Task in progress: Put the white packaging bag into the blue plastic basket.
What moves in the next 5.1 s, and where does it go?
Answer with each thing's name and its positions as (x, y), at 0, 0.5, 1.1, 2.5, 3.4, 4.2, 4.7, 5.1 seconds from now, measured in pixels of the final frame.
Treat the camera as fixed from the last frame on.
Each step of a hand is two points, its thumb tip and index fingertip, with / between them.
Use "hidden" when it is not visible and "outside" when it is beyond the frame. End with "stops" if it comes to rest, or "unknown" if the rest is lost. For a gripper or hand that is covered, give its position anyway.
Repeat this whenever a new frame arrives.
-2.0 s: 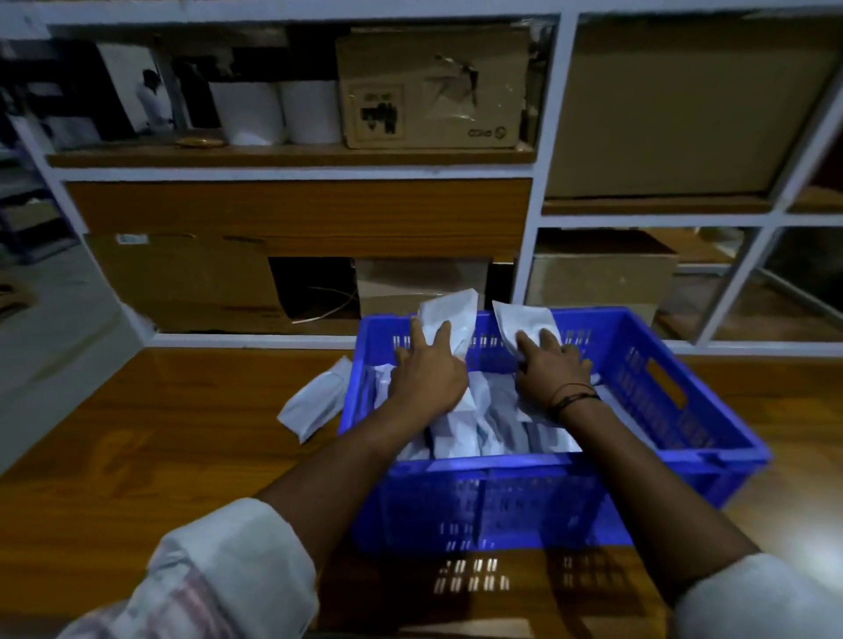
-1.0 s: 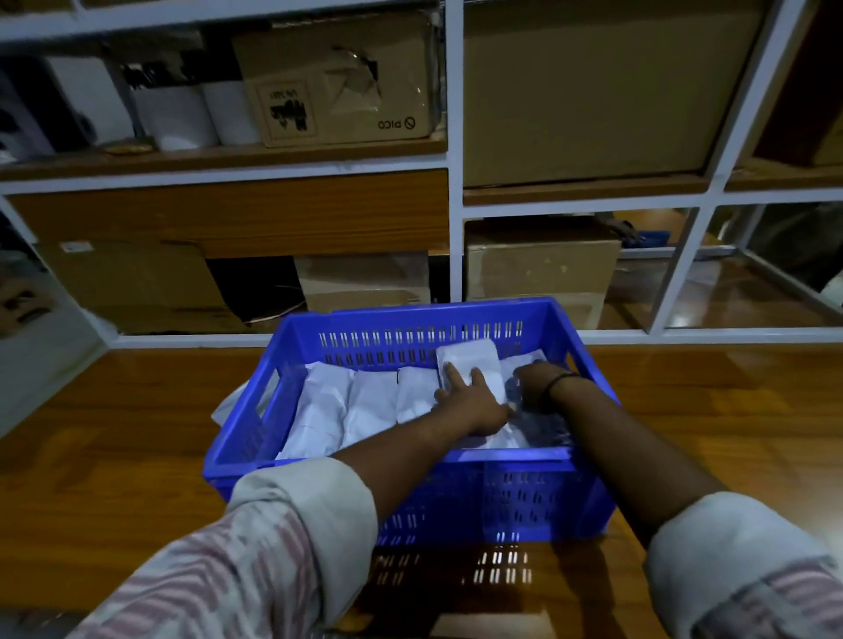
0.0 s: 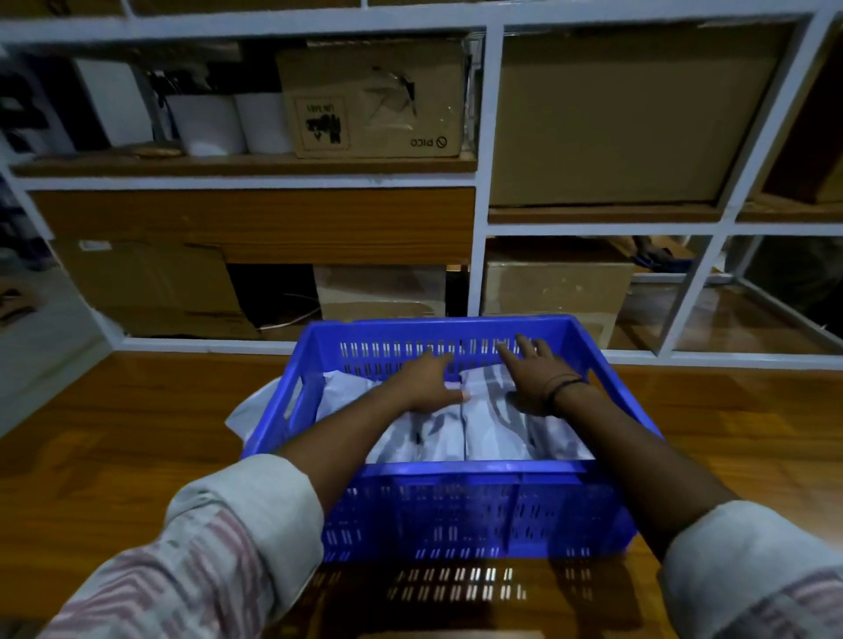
white packaging bag: (253, 412) (253, 412) (252, 397) (197, 426) (367, 363) (434, 416) stops
left hand: (470, 394)/(451, 352) (282, 344)/(280, 334) (250, 437)/(258, 399) (158, 441)/(159, 424) (339, 353)/(334, 332) (358, 375)/(351, 355) (358, 373)/(354, 357) (350, 389)/(333, 374)
right hand: (506, 393)/(501, 339) (349, 366)/(363, 318) (250, 358)/(265, 320) (197, 459)/(208, 397) (371, 364)/(387, 322) (421, 433)/(424, 386) (419, 425)/(428, 387) (427, 441)/(430, 401)

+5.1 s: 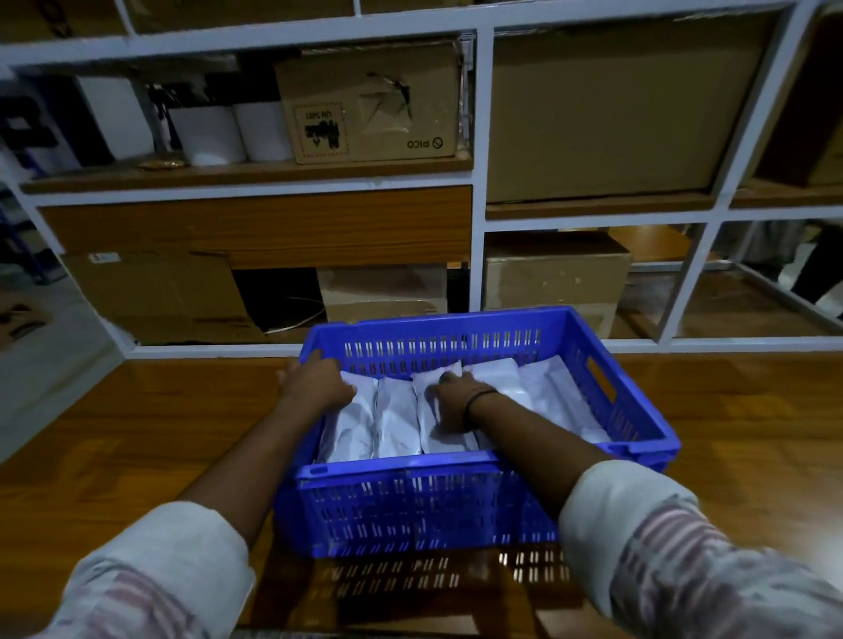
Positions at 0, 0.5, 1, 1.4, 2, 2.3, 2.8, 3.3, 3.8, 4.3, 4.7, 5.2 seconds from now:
blue plastic basket: (468, 432) (468, 431) (453, 437) (463, 459) (680, 568) outside outside outside outside outside outside outside
white packaging bag: (441, 408) outside stops
left hand: (357, 386)/(340, 372) (353, 391)/(341, 378) (343, 367)/(342, 356) (357, 374)/(357, 356) (610, 418)/(601, 384) outside outside outside outside outside outside outside
right hand: (433, 434)/(435, 395) (443, 370)/(454, 342) (555, 381)/(585, 338) (590, 423)/(618, 377) outside outside unknown

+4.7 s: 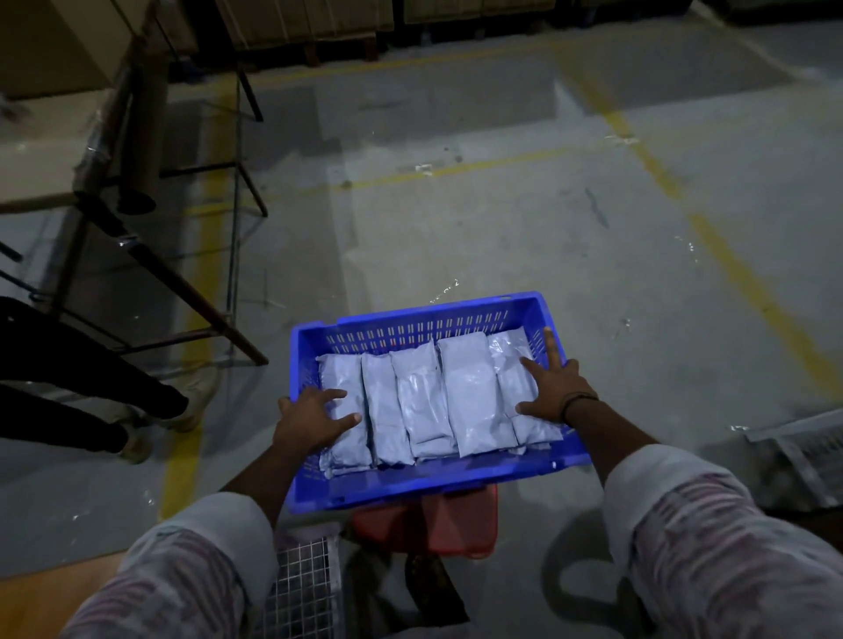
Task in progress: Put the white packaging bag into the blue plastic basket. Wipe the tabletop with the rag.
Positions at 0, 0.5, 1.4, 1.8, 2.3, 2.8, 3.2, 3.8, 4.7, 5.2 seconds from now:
blue plastic basket: (432, 404) (431, 420) outside hidden hidden hidden hidden hidden hidden hidden
left hand: (358, 416)/(344, 396) (366, 445)/(342, 418) unknown
right hand: (518, 410)/(521, 356) (508, 439)/(518, 380) unknown

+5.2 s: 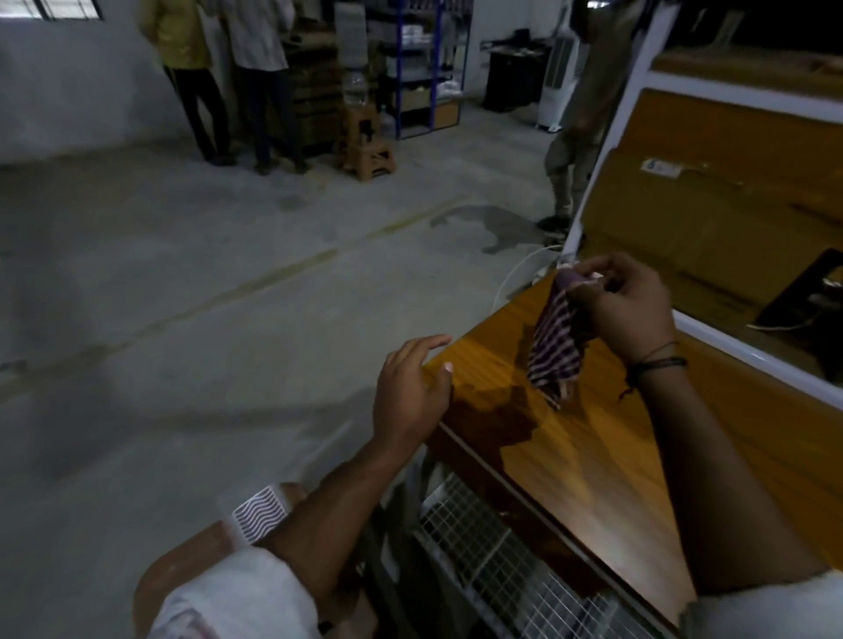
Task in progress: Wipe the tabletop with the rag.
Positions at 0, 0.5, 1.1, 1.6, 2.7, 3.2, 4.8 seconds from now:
purple checked rag: (558, 340) (530, 394) (531, 385) (528, 385) (519, 341) (539, 318) (552, 366)
left hand: (447, 363)/(449, 337) (477, 389)/(470, 367) (476, 397)/(465, 364) (477, 395)/(466, 360) (486, 416)/(467, 361) (485, 413)/(466, 356) (491, 418)/(466, 364)
right hand: (570, 279)/(572, 275) (547, 391)/(549, 366) (525, 388)/(524, 375) (503, 399)/(494, 373) (487, 360)/(475, 343) (516, 331)/(501, 314) (538, 373)/(534, 357)

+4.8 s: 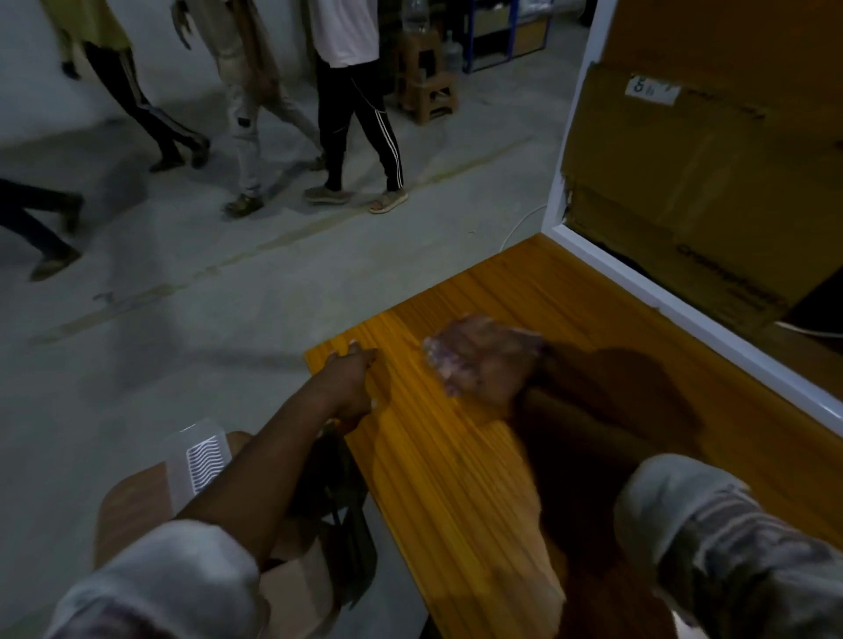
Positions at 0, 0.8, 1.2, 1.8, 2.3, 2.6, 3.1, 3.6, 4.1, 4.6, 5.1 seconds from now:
purple checked rag: (474, 356) (552, 360) (604, 301) (534, 440) (626, 413) (633, 345) (699, 374) (715, 447) (703, 401) (773, 423) (716, 559)
left hand: (377, 407)/(370, 343) (426, 483)/(399, 381) (422, 481)/(397, 382) (430, 482)/(399, 390) (477, 558)/(433, 433) (473, 549)/(432, 426) (473, 552)/(429, 427) (486, 554)/(457, 456) (564, 627)/(501, 492) (568, 632)/(504, 497) outside/(536, 551)
right hand: (446, 363)/(453, 343) (507, 369)/(506, 330) (556, 299)/(564, 268) (522, 411)/(526, 356) (569, 423)/(574, 376) (581, 350)/(586, 309) (640, 367)/(649, 333) (634, 445)/(639, 406) (641, 404)/(644, 354) (707, 429)/(705, 377) (683, 588)/(657, 510)

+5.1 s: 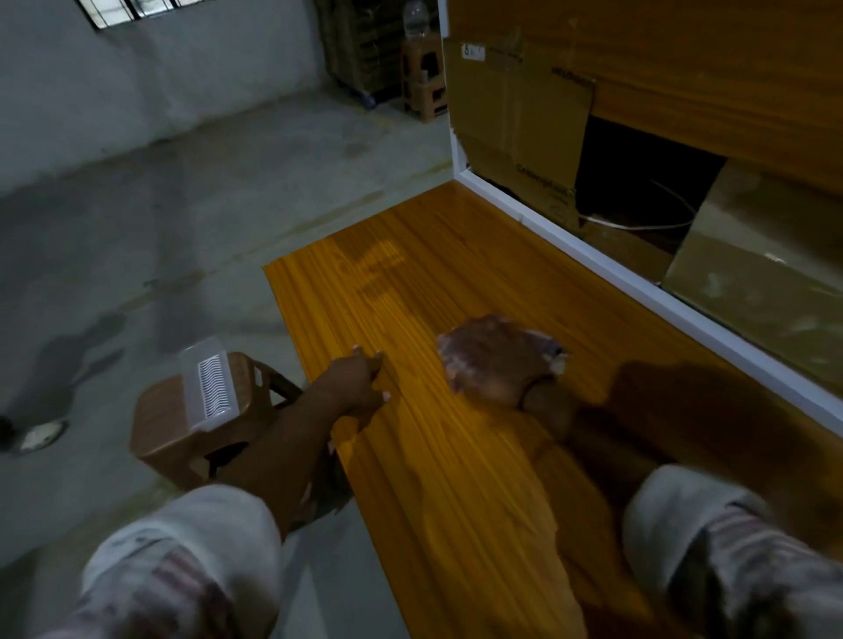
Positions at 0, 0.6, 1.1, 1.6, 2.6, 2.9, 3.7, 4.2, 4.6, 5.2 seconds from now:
purple checked rag: (498, 356) (578, 332) (618, 321) (503, 464) (663, 357) (740, 413) outside (791, 457) outside outside
left hand: (396, 402)/(376, 349) (423, 466)/(393, 372) (418, 466)/(392, 372) (433, 473)/(412, 400) (528, 604)/(464, 449) (519, 600)/(464, 447) (556, 636)/(520, 506) outside/(549, 556) outside/(550, 556) outside
right hand: (467, 367)/(469, 332) (527, 333)/(536, 295) (558, 326)/(571, 291) (474, 493)/(456, 430) (602, 364)/(612, 321) (668, 411)/(686, 364) outside/(628, 559) (711, 459)/(724, 396) (822, 541)/(823, 470) outside

